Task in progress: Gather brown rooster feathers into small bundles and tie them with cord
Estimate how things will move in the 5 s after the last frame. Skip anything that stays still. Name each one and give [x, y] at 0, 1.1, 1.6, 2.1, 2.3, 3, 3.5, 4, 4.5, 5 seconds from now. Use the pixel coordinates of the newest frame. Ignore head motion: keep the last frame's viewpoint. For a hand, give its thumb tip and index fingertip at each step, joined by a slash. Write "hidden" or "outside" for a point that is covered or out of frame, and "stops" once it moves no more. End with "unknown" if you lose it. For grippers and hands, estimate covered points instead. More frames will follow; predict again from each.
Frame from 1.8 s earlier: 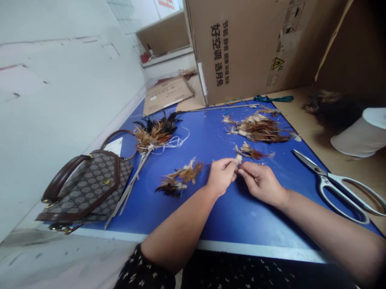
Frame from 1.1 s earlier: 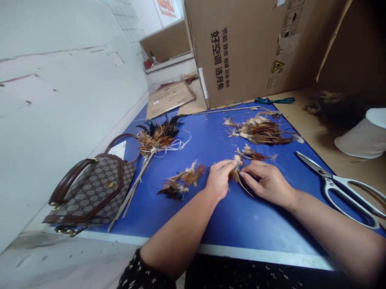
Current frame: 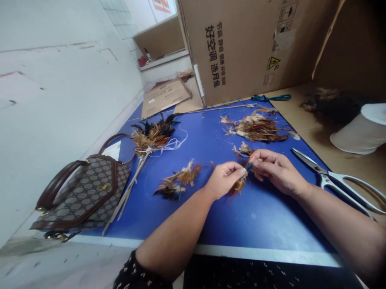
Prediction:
brown feather bundle tied with teal cord: [240, 181] [240, 183] [243, 186] [241, 183] [242, 188] [245, 202] [244, 191] [238, 180] [240, 182] [247, 184]
left hand: [248, 170]/[244, 174] [251, 173]/[245, 175] [254, 175]/[248, 181] [250, 171]/[245, 177] [254, 177]/[246, 182] [265, 194]/[256, 200] [254, 178]/[250, 184] [245, 169]/[244, 172] [251, 171]/[244, 176] [243, 172]/[245, 177]
right hand: [253, 162]/[251, 164] [257, 177]/[244, 161] [259, 174]/[247, 160] [260, 172]/[248, 159] [259, 174]/[247, 162] [251, 184]/[238, 175] [253, 174]/[250, 176] [247, 173]/[245, 169] [247, 168]/[247, 166] [248, 170]/[246, 168]

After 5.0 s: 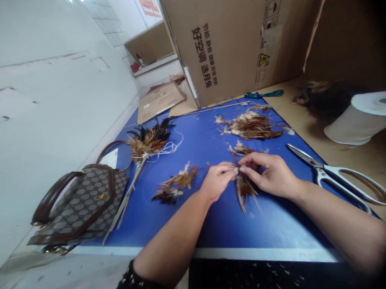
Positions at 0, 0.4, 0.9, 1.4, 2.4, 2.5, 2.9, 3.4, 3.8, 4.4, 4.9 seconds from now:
brown feather bundle tied with teal cord: [242, 184] [243, 181] [242, 184] [241, 186] [238, 176] [238, 176] [241, 178] [241, 180] [243, 182] [241, 177] [242, 179]
left hand: [238, 171]/[240, 177] [238, 169]/[237, 173] [242, 170]/[239, 175] [244, 174]/[242, 173] [237, 169]/[242, 163] [237, 169]/[243, 164] [240, 171]/[246, 166] [243, 172]/[249, 168] [244, 174]/[248, 170] [237, 171]/[238, 172] [238, 174]/[240, 174]
right hand: [243, 169]/[240, 167] [243, 172]/[237, 169] [245, 166]/[241, 161] [242, 168]/[244, 169] [241, 169]/[237, 167] [242, 170]/[236, 169] [246, 168]/[242, 168] [245, 172]/[244, 174] [241, 173]/[246, 172] [249, 167]/[248, 164] [242, 164]/[239, 161]

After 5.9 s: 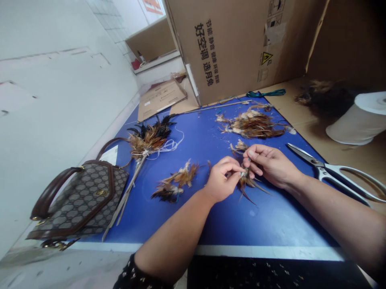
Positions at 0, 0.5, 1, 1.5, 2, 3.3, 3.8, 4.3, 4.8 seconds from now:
brown feather bundle tied with teal cord: [246, 180] [234, 185] [235, 183] [225, 173] [185, 175] [165, 177] stops
left hand: [244, 173]/[245, 174] [244, 172]/[239, 175] [246, 174]/[240, 179] [229, 164]/[229, 170] [194, 167]/[194, 170] [214, 180]/[217, 179] stops
right hand: [247, 153]/[247, 158] [242, 169]/[251, 177] [247, 173]/[253, 176] [245, 165]/[235, 163] [247, 166]/[238, 167] [249, 102]/[249, 105] [250, 101]/[253, 101] [252, 110]/[250, 111] unknown

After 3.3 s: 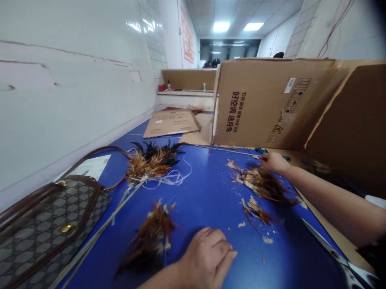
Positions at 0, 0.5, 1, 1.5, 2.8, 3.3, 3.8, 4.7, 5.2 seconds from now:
long teal ribbon: hidden hidden hidden hidden [306, 100] [336, 150] [385, 234] [378, 240] [378, 240]
left hand: [231, 254]/[233, 254] [229, 248]/[229, 251] [227, 249]/[230, 253] [228, 249]/[229, 254] [228, 250]/[225, 259] [226, 248]/[224, 252] [224, 245]/[220, 247] [244, 208]/[246, 220] [246, 214]/[240, 215]

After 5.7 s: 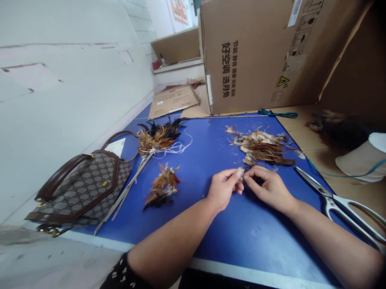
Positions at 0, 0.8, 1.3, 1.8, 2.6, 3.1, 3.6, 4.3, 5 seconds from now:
small bunch of brown and cream feathers: [239, 174] [232, 174] [237, 173] [236, 170] [224, 167] [227, 170] [236, 171] [246, 187] [236, 171]
large silver scissors: [330, 197] [330, 197] [330, 197] [330, 197] [330, 197] [328, 196] [334, 198] [348, 201] [348, 201]
left hand: [243, 171]/[245, 174] [231, 165]/[231, 168] [240, 170]/[242, 170] [237, 168]/[238, 171] [226, 164]/[224, 164] [227, 164]/[226, 166] [235, 169]/[236, 172] [250, 185]/[248, 193] [236, 169]/[239, 172]
right hand: [245, 176]/[245, 183] [248, 167]/[246, 166] [243, 173]/[243, 179] [246, 172]/[241, 173] [244, 197]/[232, 181] [343, 218]/[325, 196] unknown

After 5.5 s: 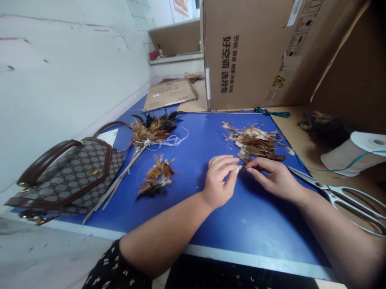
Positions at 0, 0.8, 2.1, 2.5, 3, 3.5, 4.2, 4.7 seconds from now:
small bunch of brown and cream feathers: [239, 168] [234, 164] [232, 160] [234, 160] [236, 162] [235, 165] [225, 162] [236, 169]
left hand: [237, 170]/[243, 170] [234, 165]/[237, 169] [231, 158]/[232, 158] [234, 159]/[237, 161] [239, 164]/[240, 162] [237, 164]/[237, 162] [227, 158]/[227, 161] [241, 169]/[239, 174]
right hand: [250, 170]/[248, 172] [258, 162]/[257, 162] [246, 163]/[245, 166] [244, 165]/[242, 167] [240, 168]/[241, 173] [238, 173]/[236, 175] [253, 159]/[253, 162] [244, 174]/[241, 174]

